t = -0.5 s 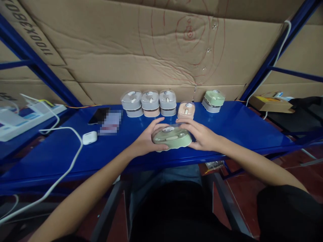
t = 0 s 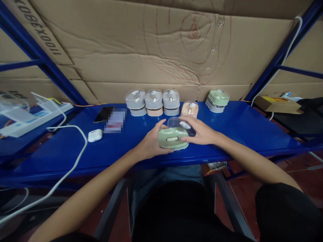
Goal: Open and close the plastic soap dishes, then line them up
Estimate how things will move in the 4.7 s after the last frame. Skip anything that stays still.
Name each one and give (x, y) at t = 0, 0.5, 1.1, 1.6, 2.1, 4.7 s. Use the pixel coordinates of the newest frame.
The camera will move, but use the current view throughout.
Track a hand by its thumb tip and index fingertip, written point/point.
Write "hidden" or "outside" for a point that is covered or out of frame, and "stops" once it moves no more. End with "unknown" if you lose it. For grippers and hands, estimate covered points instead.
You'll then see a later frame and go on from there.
green soap dish body: (173, 139) (163, 125) (160, 129) (174, 136) (176, 140) (209, 107)
clear lid of green soap dish: (182, 126) (197, 125) (197, 126) (197, 126) (176, 133) (209, 102)
peach soap dish body: (190, 111) (190, 111) (190, 111) (190, 111) (190, 111) (180, 126)
clear lid of peach soap dish: (190, 107) (190, 107) (190, 107) (190, 107) (190, 107) (180, 121)
left hand: (173, 151)/(169, 120) (163, 134)/(162, 130) (161, 141)/(160, 134) (174, 148)/(173, 139) (176, 153)/(167, 121) (190, 137)/(185, 124)
right hand: (180, 141)/(176, 119) (195, 135)/(194, 118) (195, 137)/(193, 121) (195, 137)/(194, 121) (175, 148)/(172, 125) (210, 96)/(209, 100)

